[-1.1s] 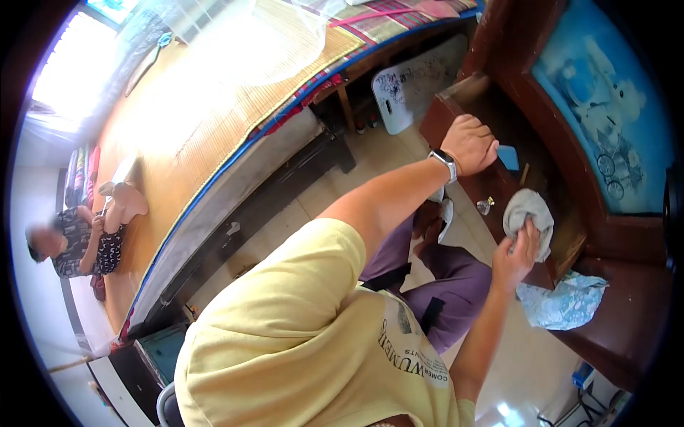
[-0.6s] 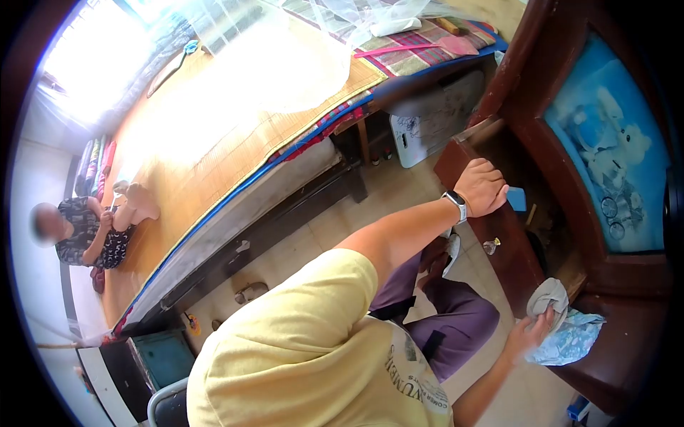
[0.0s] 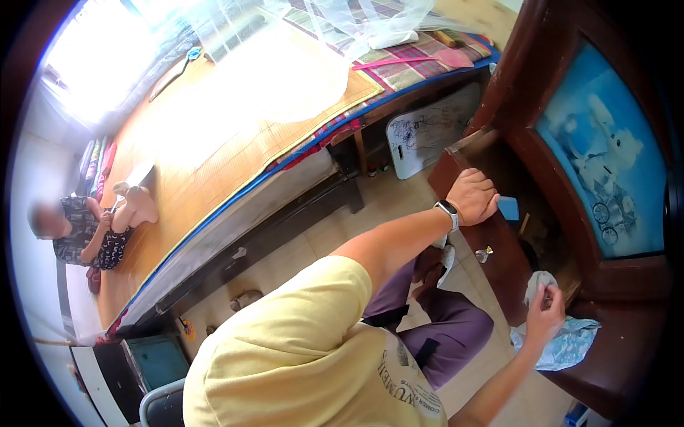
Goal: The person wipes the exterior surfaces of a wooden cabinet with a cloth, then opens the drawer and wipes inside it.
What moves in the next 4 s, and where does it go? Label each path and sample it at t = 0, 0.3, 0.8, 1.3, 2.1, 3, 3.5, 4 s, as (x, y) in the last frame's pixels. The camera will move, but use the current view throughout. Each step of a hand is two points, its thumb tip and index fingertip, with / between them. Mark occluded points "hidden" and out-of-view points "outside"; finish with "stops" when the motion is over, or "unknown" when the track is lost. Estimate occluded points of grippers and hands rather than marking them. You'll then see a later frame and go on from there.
light grey cloth: (540, 289) (536, 291) (548, 288) (557, 298) (485, 307) (453, 207) (511, 235) (473, 178)
left hand: (497, 198)/(493, 198) (497, 197)/(493, 198) (496, 204)/(497, 198) (476, 228)/(501, 195) (450, 318)/(472, 295) (442, 214)/(442, 190) (523, 283)/(541, 275) (475, 210)/(492, 197)
right hand: (544, 288)/(550, 291) (541, 275)/(549, 270) (557, 280)/(558, 283) (575, 304)/(570, 298) (504, 305)/(490, 295) (555, 302)/(558, 298) (550, 288)/(542, 300) (550, 289)/(544, 292)

